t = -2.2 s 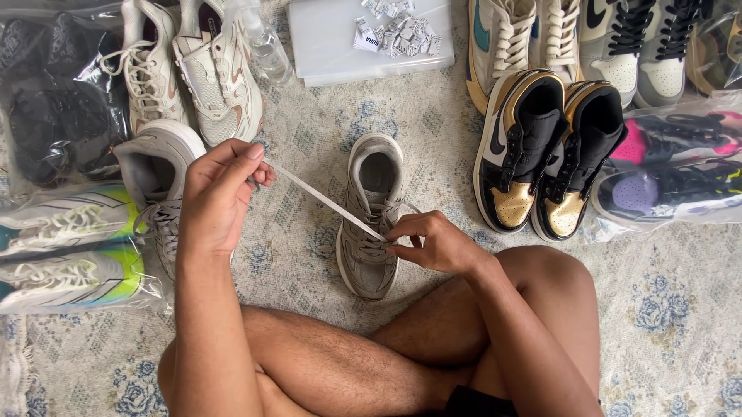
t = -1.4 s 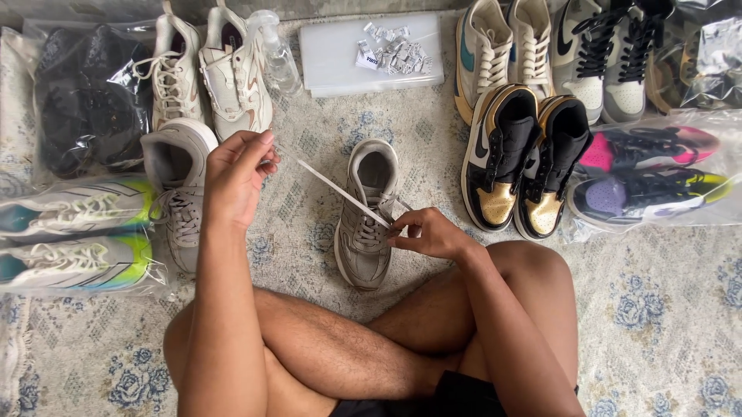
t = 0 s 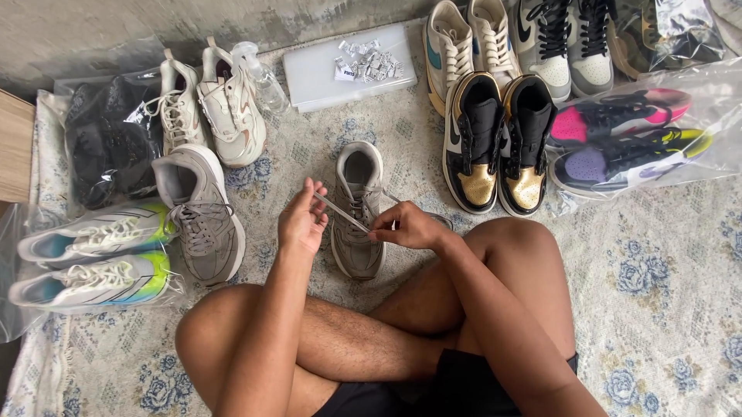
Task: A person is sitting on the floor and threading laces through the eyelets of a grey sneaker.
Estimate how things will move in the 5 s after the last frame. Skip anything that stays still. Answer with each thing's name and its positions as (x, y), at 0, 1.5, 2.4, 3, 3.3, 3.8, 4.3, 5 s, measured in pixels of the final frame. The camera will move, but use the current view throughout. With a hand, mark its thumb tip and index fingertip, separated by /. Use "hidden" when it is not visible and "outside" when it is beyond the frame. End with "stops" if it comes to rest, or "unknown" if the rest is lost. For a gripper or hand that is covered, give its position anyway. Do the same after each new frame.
left hand: (305, 180)/(314, 186) (301, 171)/(292, 178) (350, 197)/(334, 189) (339, 207)/(341, 203) (326, 201)/(326, 198) (333, 201)/(334, 198) stops
right hand: (373, 236)/(375, 239) (385, 210)/(386, 215) (364, 205)/(362, 203) (353, 201)/(353, 199) (361, 186)/(360, 183) (360, 186)/(357, 183) (374, 197)/(366, 182) (360, 187)/(359, 169)

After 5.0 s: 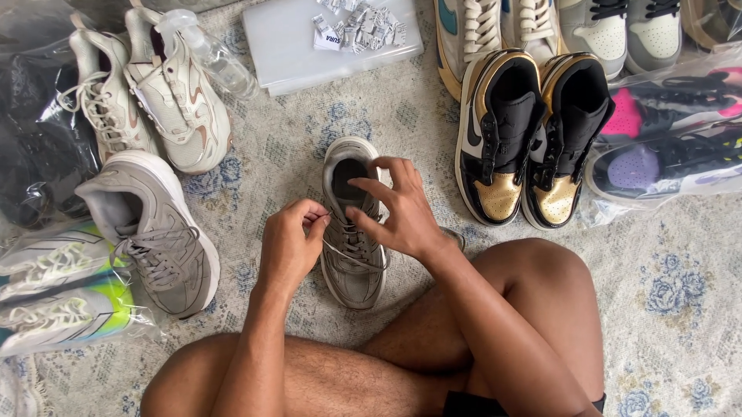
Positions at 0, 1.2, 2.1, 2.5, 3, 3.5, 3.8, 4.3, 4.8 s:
grey shoelace: (350, 246) (350, 239) (348, 236) (345, 236) (345, 231) (356, 218) (358, 214) (356, 209) (362, 199)
left hand: (324, 221)/(323, 218) (331, 224)/(322, 209) (331, 217)/(325, 210) (331, 215)/(327, 210) (330, 216)/(324, 211) (328, 216)/(322, 211) (328, 217)/(321, 211) (337, 216)/(322, 208) (348, 224)/(346, 215)
right hand: (352, 212)/(351, 184) (348, 206)/(341, 197) (347, 200)/(350, 203) (351, 201)/(354, 204) (356, 199)/(357, 200) (379, 179)/(377, 182) (395, 165)/(395, 167) (399, 154)/(394, 155) (404, 147)/(398, 151)

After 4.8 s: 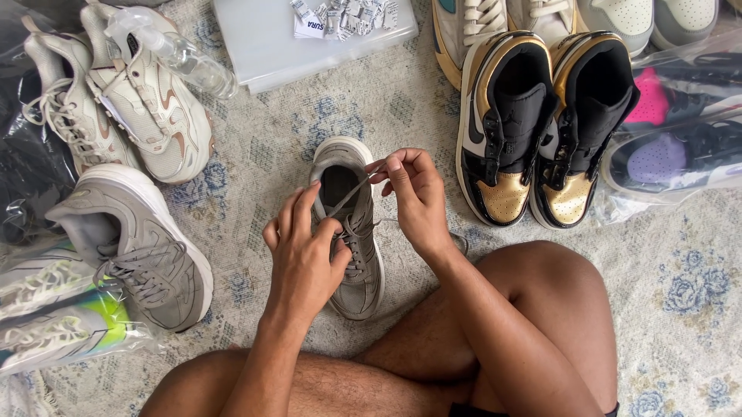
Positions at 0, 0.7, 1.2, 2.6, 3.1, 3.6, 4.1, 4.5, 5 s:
left hand: (338, 241)/(335, 231) (334, 240)/(330, 242) (335, 239)/(332, 241) (325, 237)/(327, 238) (326, 234)/(328, 238) (334, 238)/(331, 236) (318, 229)/(336, 221) (317, 227)/(330, 221) (330, 228)/(333, 217)
right hand: (395, 158)/(389, 161) (406, 156)/(398, 157) (424, 145)/(419, 145) (360, 203)/(363, 202) (401, 162)/(408, 167) (415, 145)/(406, 153) (411, 148)/(406, 157) (370, 191)/(369, 190) (384, 172)/(379, 169)

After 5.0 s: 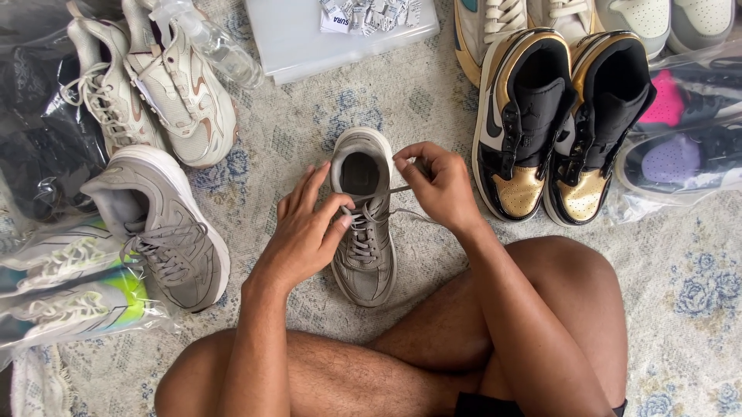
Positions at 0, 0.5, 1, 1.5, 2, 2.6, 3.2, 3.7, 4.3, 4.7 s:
left hand: (346, 219)/(349, 209) (352, 226)/(346, 207) (348, 222)/(345, 217) (347, 228)/(349, 217) (338, 223)/(346, 208) (334, 218)/(348, 205) (323, 216)/(348, 207) (330, 217)/(333, 219) (341, 215)/(342, 223) (339, 214)/(339, 223)
right hand: (401, 165)/(397, 162) (368, 226)/(363, 197) (366, 226)/(359, 209) (365, 224)/(364, 218) (361, 225)/(355, 218) (362, 222)/(355, 217) (376, 194)/(380, 193) (371, 196)/(376, 194) (373, 194)/(379, 192) (375, 199)/(370, 190)

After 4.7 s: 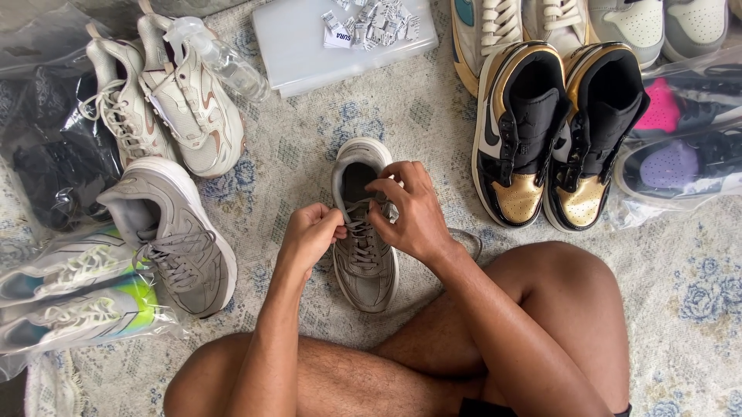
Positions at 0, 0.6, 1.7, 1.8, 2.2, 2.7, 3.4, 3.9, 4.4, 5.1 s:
grey shoelace: (363, 226) (362, 233) (364, 240) stops
left hand: (341, 219)/(341, 229) (339, 216)/(343, 222) (344, 221)/(341, 212) (343, 218)/(341, 214) (334, 218)/(336, 197) (339, 220)/(346, 203) (350, 230)/(356, 200) (360, 232)/(351, 201) stops
right hand: (376, 204)/(372, 195) (362, 215)/(358, 210) (357, 214)/(364, 208) (358, 213)/(364, 207) (365, 214)/(369, 211) (365, 212)/(353, 215) (372, 211)/(367, 213) (363, 208)/(362, 210) (365, 210)/(363, 209) (360, 223)/(361, 209)

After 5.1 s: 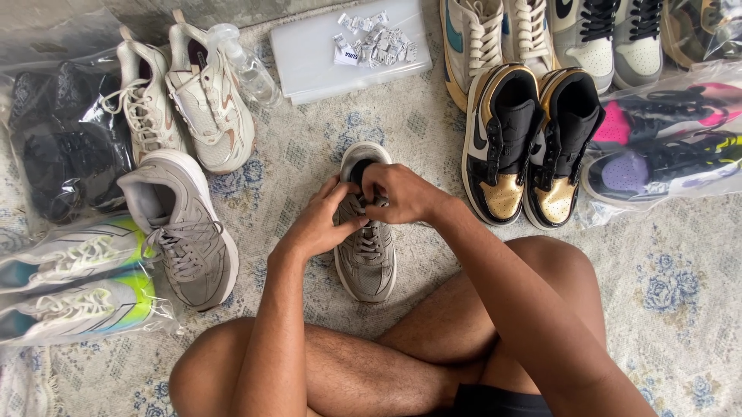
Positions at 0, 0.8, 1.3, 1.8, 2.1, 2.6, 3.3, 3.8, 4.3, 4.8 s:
left hand: (364, 221)/(358, 192) (358, 219)/(351, 178) (356, 216)/(350, 185) (358, 218)/(353, 192) (357, 218)/(352, 190) (362, 217)/(354, 189) (336, 219)/(332, 204) (308, 242)/(278, 203) (363, 222)/(341, 206) (362, 215)/(355, 212)
right hand: (366, 210)/(367, 198) (362, 202)/(359, 198) (362, 199)/(363, 198) (367, 192)/(364, 198) (374, 208)/(370, 201) (368, 203)/(379, 202) (324, 298)/(332, 297) (372, 199)/(368, 193) (367, 212)/(388, 209) (372, 229)/(370, 232)

